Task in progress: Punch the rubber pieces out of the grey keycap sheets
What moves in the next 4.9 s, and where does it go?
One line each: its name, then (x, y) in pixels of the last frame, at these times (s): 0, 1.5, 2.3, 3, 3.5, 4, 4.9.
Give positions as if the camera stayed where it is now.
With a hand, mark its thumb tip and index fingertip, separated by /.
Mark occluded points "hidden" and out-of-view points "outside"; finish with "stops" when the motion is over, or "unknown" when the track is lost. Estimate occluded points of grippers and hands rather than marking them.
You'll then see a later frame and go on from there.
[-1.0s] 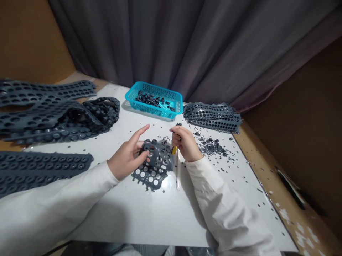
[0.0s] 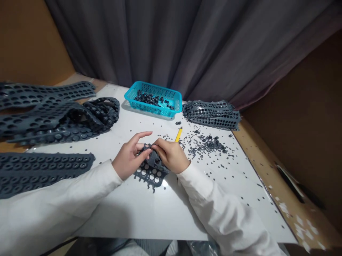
small grey perforated rubber sheet: (151, 166) (153, 166) (155, 158) (156, 161) (154, 167) (156, 167) (157, 161)
left hand: (151, 150)/(151, 133) (152, 145)/(149, 138) (151, 147)/(144, 126) (154, 147)/(150, 132) (154, 150)/(148, 130) (153, 154)/(152, 134) (155, 150)/(149, 130)
right hand: (154, 147)/(154, 151) (169, 126)/(161, 133) (164, 110)/(163, 119) (162, 148)/(160, 140) (155, 152)/(153, 147) (157, 147)/(158, 150) (168, 134)/(167, 132)

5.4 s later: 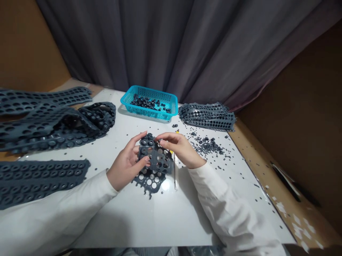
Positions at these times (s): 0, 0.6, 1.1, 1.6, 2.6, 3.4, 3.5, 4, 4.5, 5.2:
small grey perforated rubber sheet: (153, 162) (150, 166) stops
bunch of small dark rubber pieces: hidden (166, 140) (159, 147) (164, 133) (170, 114) hidden hidden hidden hidden hidden
left hand: (150, 156)/(145, 132) (141, 144)/(141, 133) (150, 153)/(149, 141) (150, 155)/(150, 150) (144, 146)/(142, 134) (146, 153)/(141, 134) (146, 153)/(142, 134) (147, 156)/(146, 138) (148, 154)/(144, 134) (149, 152)/(143, 135)
right hand: (159, 143)/(156, 140) (168, 134)/(164, 143) (159, 138)/(155, 149) (154, 139)/(152, 157) (170, 112)/(166, 117) (148, 152)/(147, 148) (148, 153)/(148, 149) (151, 148)/(153, 151) (171, 129)/(169, 128) (155, 147)/(156, 145)

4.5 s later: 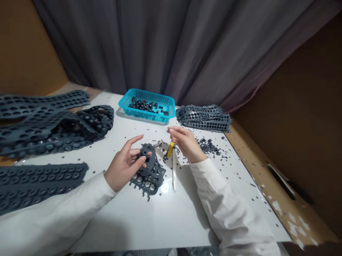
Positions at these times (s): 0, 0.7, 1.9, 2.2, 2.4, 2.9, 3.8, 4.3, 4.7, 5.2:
bunch of small dark rubber pieces: hidden hidden hidden (164, 134) (163, 141) hidden hidden (167, 132) hidden hidden
left hand: (145, 156)/(141, 136) (146, 154)/(140, 138) (147, 160)/(143, 144) (148, 157)/(145, 141) (148, 156)/(145, 142) (146, 153)/(145, 142) (148, 157)/(145, 144) (142, 148)/(139, 138) (138, 148)/(139, 135) (140, 148)/(144, 140)
right hand: (167, 131)/(166, 131) (152, 149)/(153, 147) (160, 137)/(164, 137) (165, 133)/(165, 131) (166, 137)/(165, 136) (145, 151)/(145, 151) (171, 125)/(162, 131) (168, 122)/(157, 129) (163, 99)/(161, 104) (141, 133)/(137, 129)

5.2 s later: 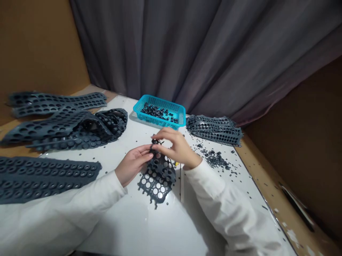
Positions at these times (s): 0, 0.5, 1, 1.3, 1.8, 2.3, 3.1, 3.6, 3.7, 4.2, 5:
left hand: (154, 154)/(158, 147) (158, 159)/(160, 158) (156, 160)/(156, 165) (155, 152)/(156, 153) (159, 158)/(156, 142) (160, 160)/(159, 148) (160, 158)/(158, 144) (160, 160)/(154, 146) (160, 159)/(157, 154) (162, 166)/(157, 176) (159, 157)/(160, 153)
right hand: (157, 140)/(153, 135) (160, 156)/(158, 152) (179, 140)/(177, 142) (182, 140)/(181, 137) (160, 157)/(157, 151) (165, 146)/(164, 149) (175, 143)/(178, 153) (161, 157)/(160, 155) (162, 155)/(161, 153) (184, 139)/(184, 142) (177, 144)/(176, 146)

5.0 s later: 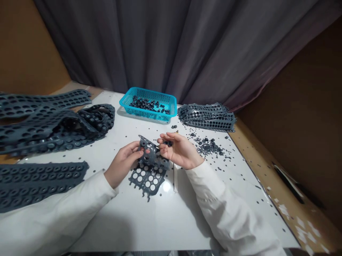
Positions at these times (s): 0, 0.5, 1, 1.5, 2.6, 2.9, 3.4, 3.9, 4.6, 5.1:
bunch of small dark rubber pieces: (169, 144) (168, 142) (167, 141) (167, 139) (170, 139) (171, 139) (160, 140) (162, 143) hidden hidden
left hand: (146, 150)/(149, 146) (149, 154)/(152, 157) (146, 151)/(148, 154) (148, 154)/(147, 137) (144, 148)/(139, 130) (144, 147)/(140, 133) (142, 145)/(141, 135) (147, 154)/(144, 136) (146, 155)/(146, 136) (145, 150)/(143, 134)
right hand: (166, 134)/(164, 137) (145, 154)/(145, 148) (179, 124)/(180, 128) (159, 137)/(156, 137) (170, 125)/(170, 130) (167, 127)/(170, 136) (159, 133)/(155, 135) (149, 143)/(148, 138) (169, 128)/(169, 134) (160, 133)/(163, 140)

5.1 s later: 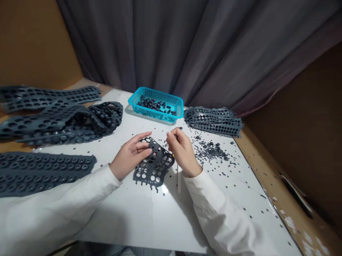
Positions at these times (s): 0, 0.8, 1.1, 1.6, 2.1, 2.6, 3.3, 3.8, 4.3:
small grey perforated rubber sheet: (153, 163) (156, 157) (156, 154) (156, 160) (153, 165) (145, 169) (152, 165) (149, 170) (149, 171)
left hand: (152, 149)/(151, 133) (155, 154)/(153, 139) (155, 155)/(154, 143) (148, 146)/(152, 146) (152, 153)/(151, 159) (153, 162)/(143, 173) (151, 152)/(153, 155) (151, 155)/(149, 162) (153, 156)/(147, 168)
right hand: (168, 133)/(170, 140) (164, 136)/(159, 138) (167, 132)/(163, 135) (156, 140)/(149, 141) (155, 146)/(154, 145) (168, 136)/(173, 146) (168, 133)/(165, 140) (150, 152)/(152, 156) (156, 148)/(156, 158)

